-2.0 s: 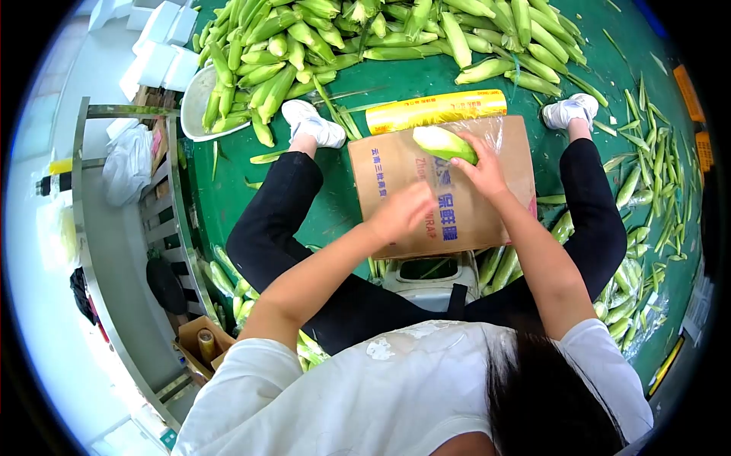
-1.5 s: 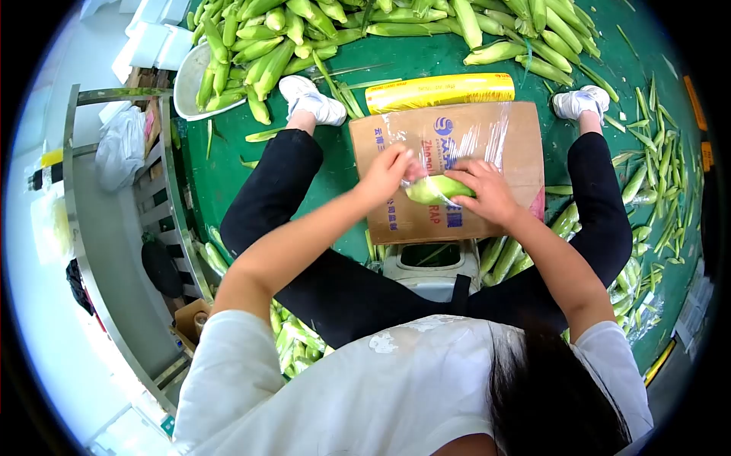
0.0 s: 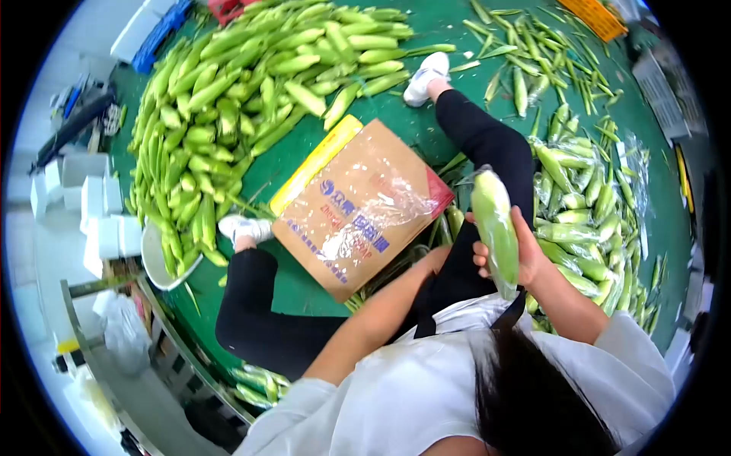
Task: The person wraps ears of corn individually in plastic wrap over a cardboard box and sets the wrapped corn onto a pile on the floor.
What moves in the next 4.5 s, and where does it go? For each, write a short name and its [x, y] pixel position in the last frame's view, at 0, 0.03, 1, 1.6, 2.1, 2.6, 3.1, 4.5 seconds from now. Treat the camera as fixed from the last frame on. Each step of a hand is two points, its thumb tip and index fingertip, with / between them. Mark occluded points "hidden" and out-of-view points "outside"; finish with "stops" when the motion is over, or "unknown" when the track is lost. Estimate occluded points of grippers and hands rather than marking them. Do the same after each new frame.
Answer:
brown cardboard box: [362, 209] [362, 209] [362, 209] [372, 230] [328, 190] [317, 200] [309, 191] [309, 191]
yellow roll of plastic wrap: [316, 164] [316, 164] [316, 164] [316, 164] [296, 156] [274, 156] stops
left hand: [451, 247]/[454, 237] [448, 247]/[451, 240] [303, 207]/[287, 204] [319, 258]/[338, 260] [239, 179]/[243, 187] [301, 271]/[316, 273] [164, 337]/[164, 319] [287, 237]/[283, 233]
right hand: [517, 204]/[469, 219] [517, 203]/[470, 219] [579, 275]/[600, 249] [369, 108]/[368, 108] [329, 117]/[332, 125] [316, 114]/[321, 123] outside [304, 196]/[282, 177]

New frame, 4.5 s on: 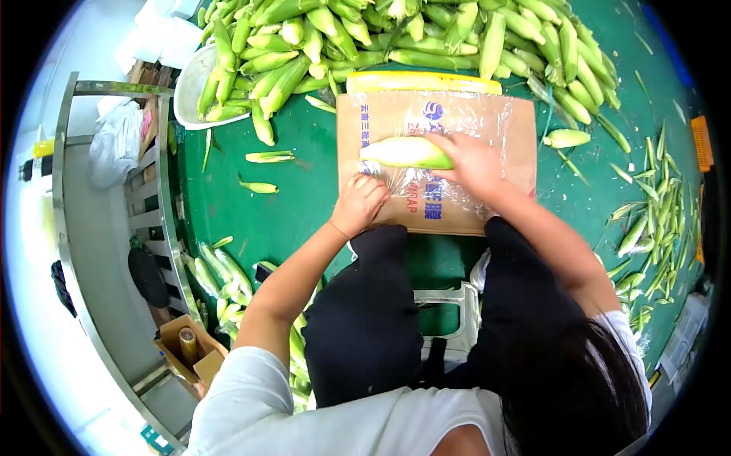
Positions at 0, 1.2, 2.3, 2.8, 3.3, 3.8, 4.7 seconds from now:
ear of corn in green husk: [409, 153] [438, 134] [452, 144] [457, 262] [507, 319] [443, 449] hidden
left hand: [385, 198]/[386, 191] [401, 116]/[405, 118] [485, 119]/[498, 115] [484, 165]/[505, 153] [486, 266]/[486, 226] [386, 435]/[395, 428] [238, 398]/[245, 388]
right hand: [443, 174]/[437, 132] [441, 110]/[440, 100] [420, 162]/[426, 123] [447, 279]/[439, 279] [526, 320]/[493, 321] outside/[426, 432] [406, 346]/[400, 324]

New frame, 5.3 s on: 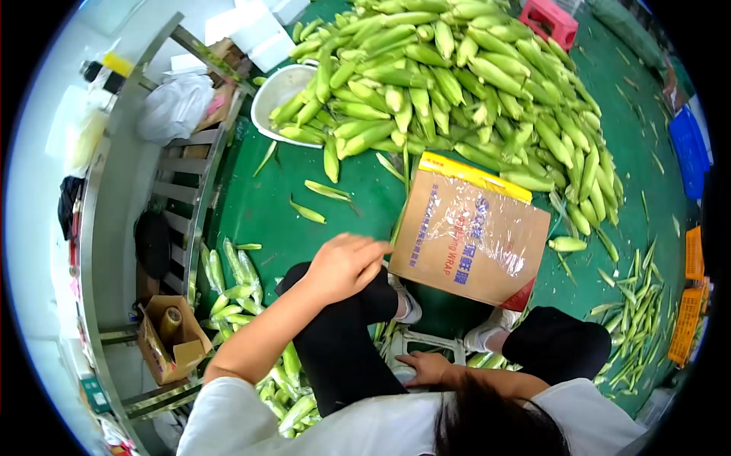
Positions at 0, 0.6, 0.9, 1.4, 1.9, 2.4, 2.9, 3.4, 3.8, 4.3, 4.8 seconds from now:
ear of corn in green husk: [567, 244] [567, 244] [567, 244] [567, 244] [568, 242] [505, 220] [489, 227] [481, 221] [470, 258] [483, 230] [436, 355]
left hand: [373, 260]/[379, 250] [347, 218]/[350, 209] [323, 255]/[321, 250] [401, 244]/[404, 236] [486, 279]/[492, 254] [501, 227]/[518, 204] [465, 229]/[480, 212] [438, 246]/[439, 238] [464, 249]/[467, 242] [508, 211]/[515, 210] [511, 231]/[524, 219]
right hand: [406, 386]/[397, 358] [418, 348]/[411, 338] [410, 345]/[405, 333] [432, 327]/[424, 302] [562, 229]/[563, 242] [515, 239]/[523, 213] [532, 268]/[527, 269] [476, 232]/[481, 213] [471, 256]/[475, 241] [469, 236]/[471, 212] [434, 365]/[431, 356]

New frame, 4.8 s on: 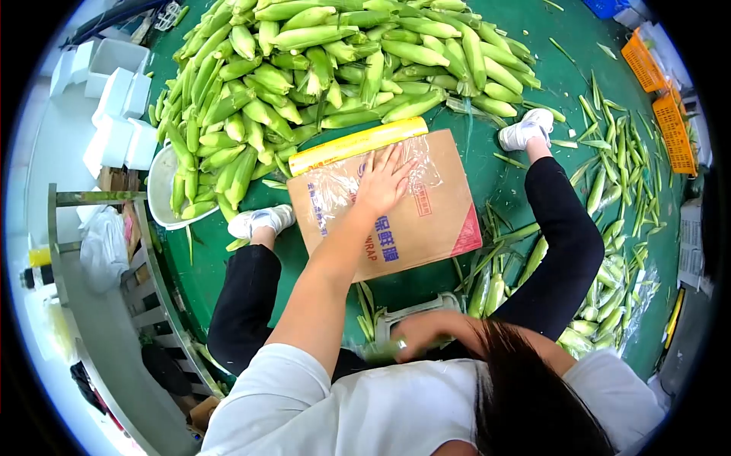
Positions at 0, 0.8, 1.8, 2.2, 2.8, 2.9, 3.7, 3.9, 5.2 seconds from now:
ear of corn in green husk: [413, 106] [413, 106] [369, 186] [360, 177] [374, 203] [372, 183] [433, 359] [444, 323] hidden
left hand: [409, 177]/[416, 155] [377, 104]/[360, 87] [344, 219]/[327, 194] [334, 211]/[327, 208] [342, 168]/[335, 142] [328, 144]/[320, 122] [425, 217]/[435, 195] [433, 261]/[440, 233] [414, 272]/[431, 249]
right hand: [400, 362]/[401, 348] [549, 376]/[558, 368] [375, 202]/[357, 177] [369, 197]/[355, 172] [368, 183]/[374, 163] [363, 197]/[366, 172] [424, 376]/[416, 370] [456, 318]/[424, 318] [439, 129]/[437, 112]

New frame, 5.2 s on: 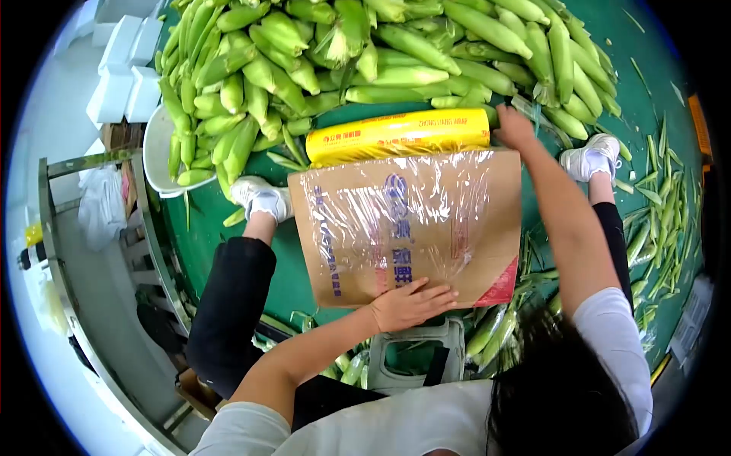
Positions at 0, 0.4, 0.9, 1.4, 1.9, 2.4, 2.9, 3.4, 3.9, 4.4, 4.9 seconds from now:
ear of corn in green husk: hidden [517, 221] [414, 198] [383, 224] [386, 225] [390, 257] [413, 236] [427, 394] [489, 448] hidden hidden
left hand: [426, 316]/[453, 301] [478, 298]/[509, 288] [395, 223]/[397, 182] [322, 185]/[330, 176] [342, 259]/[337, 255] [377, 234]/[383, 188] [445, 190]/[453, 170] [445, 244]/[454, 212] [463, 413]/[481, 412] [416, 302]/[434, 275] [415, 256]/[441, 231]
right hand: [496, 132]/[499, 110] [561, 271]/[567, 233] [460, 226]/[478, 222] [406, 239]/[408, 202] [407, 241]/[395, 205] [400, 234]/[400, 205] [389, 261]/[389, 220] [408, 412]/[412, 390] outside/[474, 431] [647, 310]/[648, 305] [557, 103]/[570, 92]

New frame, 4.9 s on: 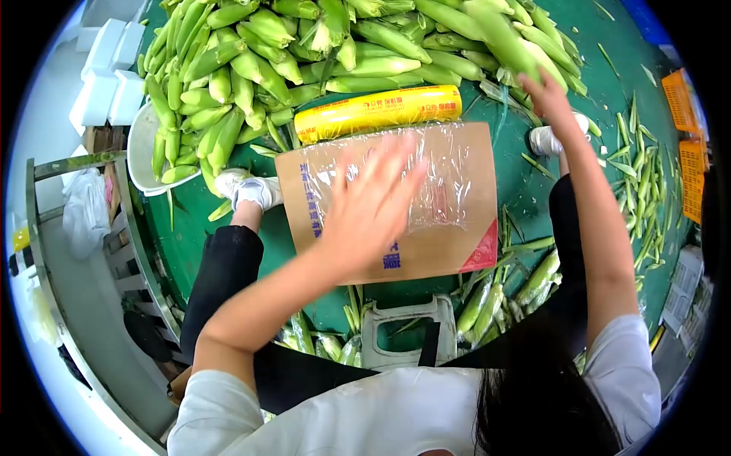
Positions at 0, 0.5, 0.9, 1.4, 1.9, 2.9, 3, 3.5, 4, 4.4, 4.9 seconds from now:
ear of corn in green husk: [503, 40] [394, 194] [371, 193] [385, 254] [387, 186] [419, 349] [367, 350] [258, 436] hidden hidden hidden
ear of corn in green husk: hidden hidden hidden hidden hidden hidden hidden hidden [325, 155] [323, 263] [305, 205]
loose strip of corn husk: hidden hidden hidden hidden hidden hidden hidden hidden hidden [399, 230] [346, 320]
left hand: [401, 204]/[423, 171] [378, 215]/[379, 178] [353, 258]/[349, 233] [346, 244]/[344, 238] [404, 128]/[413, 114] [365, 345]/[393, 327] [320, 358]/[334, 336] [257, 428]/[248, 429] [225, 246]/[248, 227] [328, 256]/[350, 251] [327, 233]/[304, 196]
right hand: [518, 76]/[532, 68] [475, 241]/[472, 245] [381, 214]/[374, 182] [402, 265]/[385, 238] [365, 200]/[371, 169] [390, 366]/[378, 337] [362, 374]/[332, 335] [295, 32]/[335, 3] [365, 220]/[371, 174] [438, 372]/[438, 361] [385, 339]/[376, 327]

